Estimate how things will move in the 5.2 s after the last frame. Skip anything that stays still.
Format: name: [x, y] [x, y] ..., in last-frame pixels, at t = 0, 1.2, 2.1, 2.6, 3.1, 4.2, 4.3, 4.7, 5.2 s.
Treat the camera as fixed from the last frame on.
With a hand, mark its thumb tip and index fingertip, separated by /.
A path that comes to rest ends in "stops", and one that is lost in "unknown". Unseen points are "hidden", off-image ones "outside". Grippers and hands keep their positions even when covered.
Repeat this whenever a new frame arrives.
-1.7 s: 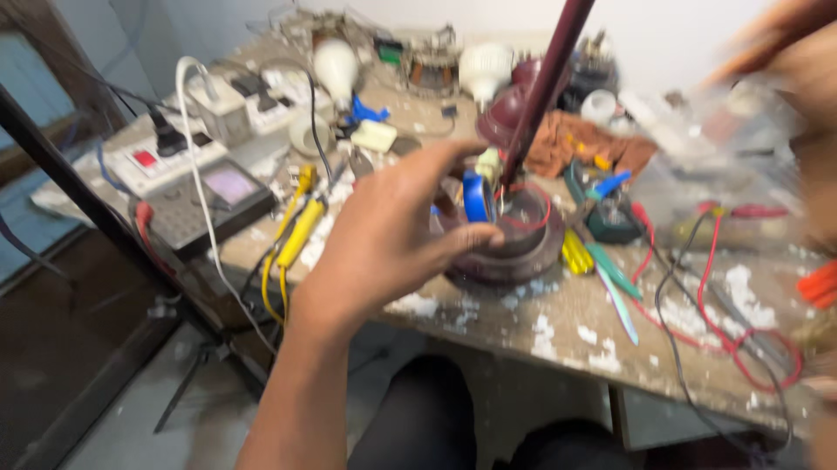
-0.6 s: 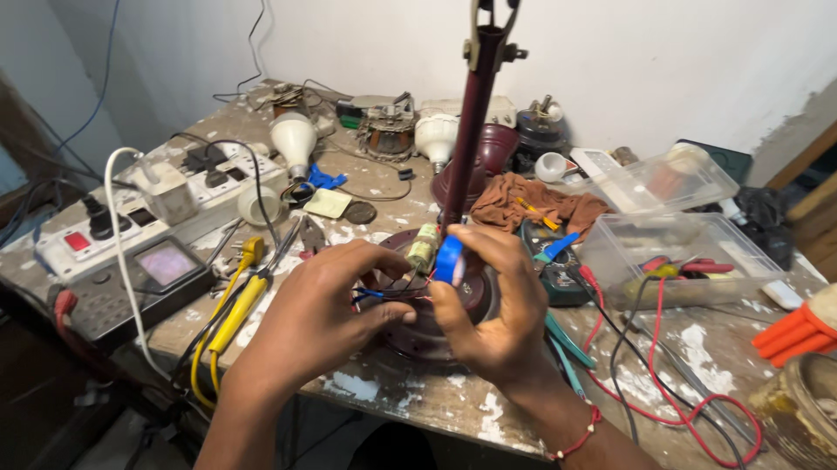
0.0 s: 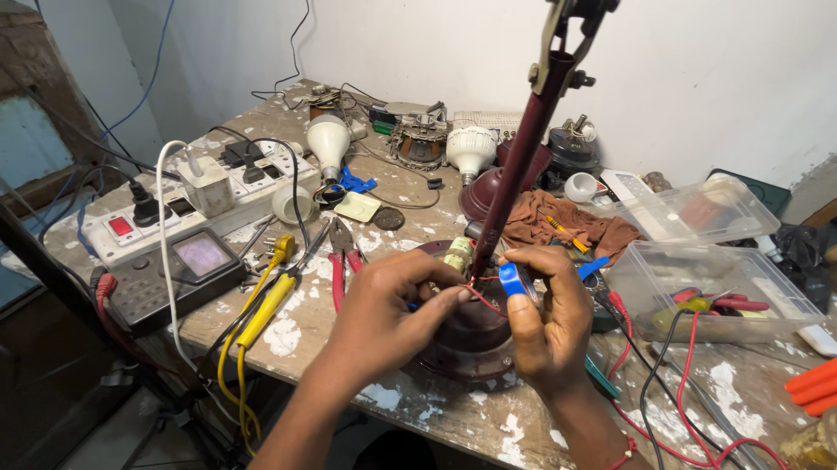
blue electrical tape roll: [515, 283] [503, 314] [523, 311] [522, 313] [514, 316] [512, 305] [512, 307] [515, 310] [515, 321]
thin red and black lamp wires: [471, 290] [465, 287] [467, 311] [472, 287] [473, 282] [469, 287] [469, 287] [469, 294] [466, 297]
left hand: [461, 297]/[458, 281] [457, 286]/[453, 289] [460, 329]/[451, 304] [467, 289]/[465, 273] [469, 284]/[466, 286] [463, 281]/[461, 273] [464, 285]/[462, 277] [467, 290]/[469, 283] [461, 292]/[460, 290]
right hand: [514, 296]/[517, 256] [477, 313]/[485, 287] [500, 304]/[506, 298] [479, 303]/[493, 296] [474, 301]/[489, 295] [476, 294]/[490, 287] [475, 296]/[489, 289] [479, 297]/[493, 294] [476, 306]/[487, 295]

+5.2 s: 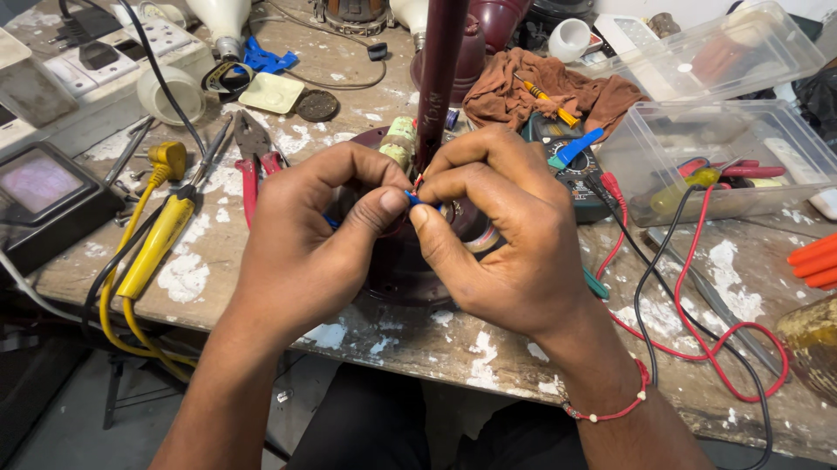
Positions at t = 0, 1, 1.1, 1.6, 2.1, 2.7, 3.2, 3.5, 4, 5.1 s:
blue electrical tape roll: [471, 227] [468, 213] [471, 211] [457, 218] [453, 226] [448, 228] [465, 184] [470, 204] [457, 182] [444, 168]
thin red and black lamp wires: [408, 200] [402, 191] [400, 191] [408, 193] [427, 176] [416, 179] [410, 188] [421, 194] [417, 186] [415, 189]
left hand: [399, 194]/[399, 190] [396, 186]/[372, 156] [393, 183]/[362, 146] [396, 187]/[382, 172] [407, 196]/[413, 172] [408, 195]/[397, 168] [404, 206]/[394, 181] [413, 212]/[403, 192] [410, 202]/[402, 184] [405, 204]/[394, 184]
right hand: [418, 211]/[430, 195] [413, 200]/[424, 187] [413, 203]/[421, 182] [419, 205]/[434, 188] [432, 182]/[444, 175] [426, 193]/[426, 175] [432, 199]/[433, 165] [445, 188]/[435, 153] [441, 173]/[476, 120] [428, 202]/[439, 175]

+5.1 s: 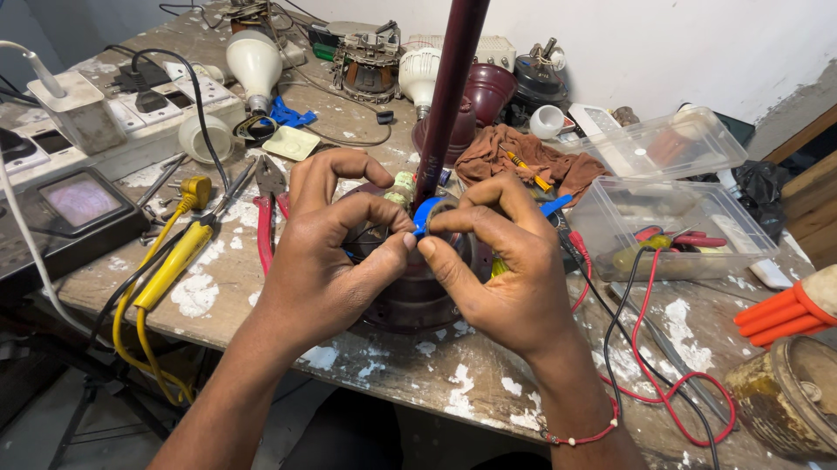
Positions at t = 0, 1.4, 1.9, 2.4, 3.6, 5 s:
blue electrical tape roll: [438, 219] [415, 182] [409, 199] [383, 218] [390, 266] [449, 240]
left hand: [404, 247]/[397, 230] [400, 249]/[403, 225] [409, 255]/[393, 225] [408, 249]/[401, 168] [375, 223]/[385, 204] [394, 248]/[390, 238]
right hand: [424, 246]/[434, 224] [425, 236]/[432, 225] [427, 242]/[433, 236] [424, 237]/[425, 229] [411, 236]/[417, 225] [439, 223]/[460, 202]

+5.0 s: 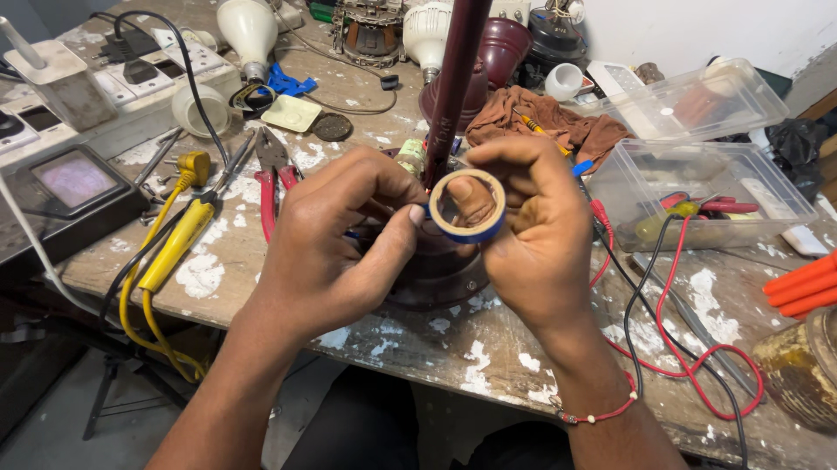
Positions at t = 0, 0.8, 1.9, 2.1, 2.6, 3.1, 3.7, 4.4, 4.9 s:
blue electrical tape roll: [467, 206] [441, 169] [374, 220] [372, 231] [415, 235] [441, 225] [441, 231] [452, 209] [468, 199]
thin red and black lamp wires: [424, 209] [415, 208] [413, 214] [408, 215] hidden hidden hidden [409, 215] [436, 224]
left hand: [409, 216]/[404, 205] [407, 215]/[393, 155] [416, 230]/[374, 193] [410, 232]/[377, 183] [384, 203]/[395, 176] [398, 225]/[405, 198] [412, 231]/[398, 206] [397, 227]/[393, 206] [433, 234]/[410, 202]
right hand: [456, 188]/[478, 164] [442, 199]/[479, 147] [420, 219]/[424, 199] [417, 225]/[421, 204] [417, 212]/[425, 193] [434, 216]/[442, 184] [411, 238]/[424, 208] [457, 196]/[449, 204] [491, 173]/[471, 207]

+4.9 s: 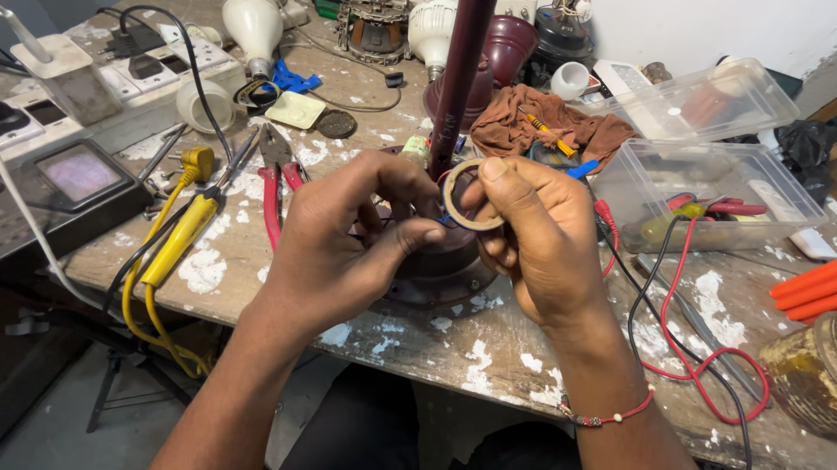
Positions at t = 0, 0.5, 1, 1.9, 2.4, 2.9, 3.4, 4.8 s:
blue electrical tape roll: [473, 196] [471, 197] [459, 200] [418, 175] [395, 200] [392, 223] [403, 231] [442, 201]
thin red and black lamp wires: [441, 221] [435, 216] [425, 221] [427, 213] hidden hidden hidden [400, 202]
left hand: [438, 231]/[415, 198] [429, 227]/[422, 211] [426, 228]/[413, 220] [424, 209]/[393, 189] [437, 244]/[418, 156] [449, 276]/[400, 188] [377, 179]/[399, 208] [394, 201]/[384, 193]
right hand: [497, 169]/[476, 204] [489, 178]/[471, 207] [479, 180]/[461, 208] [438, 198]/[456, 176] [431, 207]/[430, 180] [429, 208]/[430, 199] [418, 206]/[429, 196] [402, 245]/[445, 151]

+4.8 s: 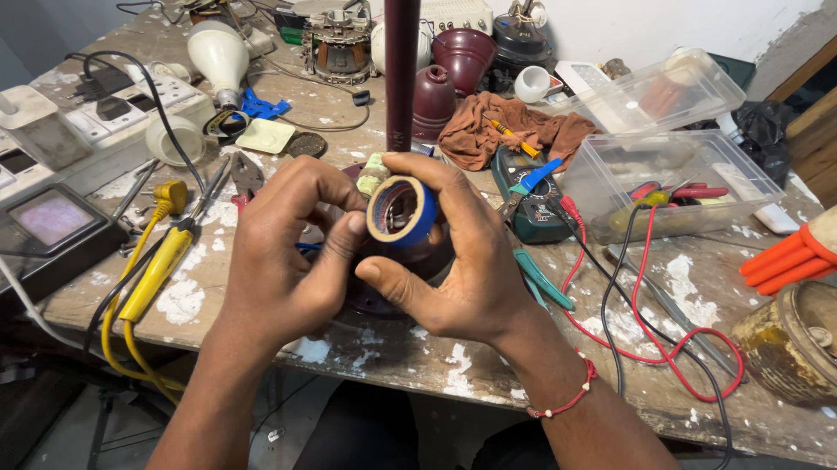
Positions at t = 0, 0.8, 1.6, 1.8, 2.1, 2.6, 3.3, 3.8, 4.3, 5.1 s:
blue electrical tape roll: [402, 213] [438, 204] [438, 208] [441, 206] [437, 202] [404, 179] [355, 178] [357, 206] [378, 243] [398, 228]
thin red and black lamp wires: [365, 217] [378, 209] [380, 210] [383, 205] [384, 206] [373, 216] [379, 222] [385, 215] [388, 205] [363, 207]
left hand: [359, 217]/[348, 210] [368, 196]/[373, 190] [376, 217]/[373, 206] [375, 213]/[370, 194] [381, 216]/[373, 191] [358, 219]/[360, 200] [359, 225]/[359, 213] [363, 213]/[354, 181] [366, 208]/[369, 192] [350, 193]/[345, 202]
right hand: [368, 259]/[400, 165] [423, 209]/[422, 192] [403, 229]/[428, 187] [402, 227]/[428, 177] [398, 226]/[417, 173] [402, 209]/[452, 166] [379, 237]/[390, 208] [393, 209]/[402, 200] [391, 210]/[400, 196] [392, 209]/[405, 193]

